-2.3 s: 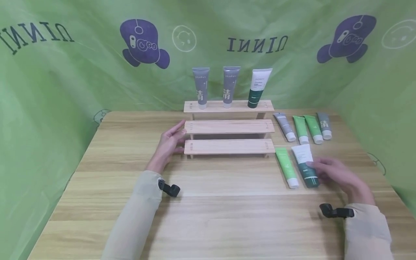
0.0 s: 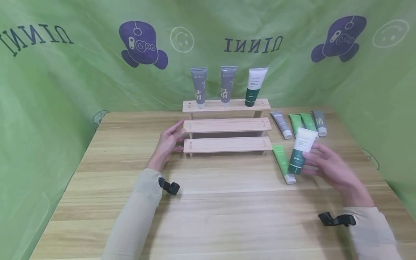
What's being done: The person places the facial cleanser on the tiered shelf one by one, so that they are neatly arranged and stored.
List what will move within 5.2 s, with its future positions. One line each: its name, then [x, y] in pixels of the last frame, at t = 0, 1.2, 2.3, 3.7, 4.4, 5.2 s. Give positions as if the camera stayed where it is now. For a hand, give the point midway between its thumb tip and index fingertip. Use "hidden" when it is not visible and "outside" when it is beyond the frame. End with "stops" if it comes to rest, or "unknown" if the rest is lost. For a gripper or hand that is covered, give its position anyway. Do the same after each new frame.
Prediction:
white and dark green cleanser tube: [301, 151] [239, 132] [202, 110] [199, 113] stops
right hand: [305, 153] [241, 132] [204, 110] [202, 113] [223, 119] [275, 150]

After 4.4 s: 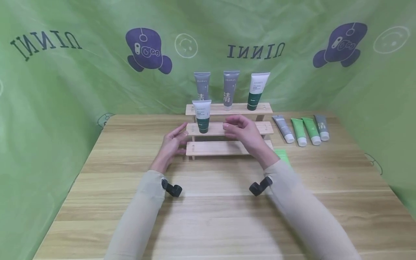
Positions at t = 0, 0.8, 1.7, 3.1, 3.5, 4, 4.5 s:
light green cleanser tube: [283, 157] [283, 157] [283, 157] [287, 169] [288, 170] [290, 168] [290, 166]
right hand: [225, 122] [277, 152] [294, 163] [287, 166] [289, 166] [293, 164] [294, 163]

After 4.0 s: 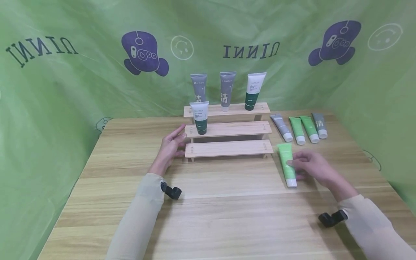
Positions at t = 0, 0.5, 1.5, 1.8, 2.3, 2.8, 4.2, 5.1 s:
light green cleanser tube: [287, 165] [287, 163] [271, 152] [261, 146] [248, 131] [236, 117] [227, 114] [227, 115]
right hand: [291, 161] [292, 160] [274, 150] [263, 143] [250, 130] [239, 115] [230, 113] [244, 123]

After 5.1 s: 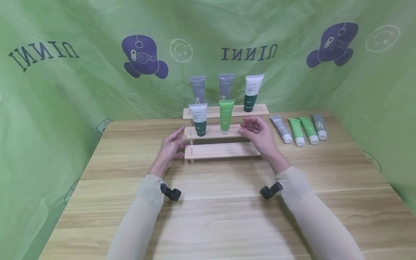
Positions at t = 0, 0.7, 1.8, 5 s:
right hand: [242, 125] [280, 141] [326, 132] unknown

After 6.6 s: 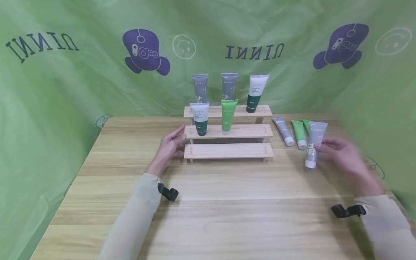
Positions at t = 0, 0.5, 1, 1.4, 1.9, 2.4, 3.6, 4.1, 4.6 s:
gray cleanser tube: [315, 144] [292, 146] [275, 140] [267, 128] [263, 118] [257, 114] stops
right hand: [317, 145] [296, 147] [278, 140] [270, 128] [265, 117] [260, 113] [262, 117] [279, 128] [302, 148]

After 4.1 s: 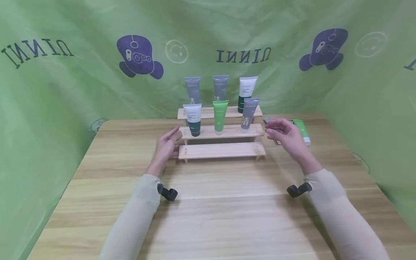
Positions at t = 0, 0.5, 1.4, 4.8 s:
right hand: [269, 127] [291, 145] [318, 149] [303, 131]

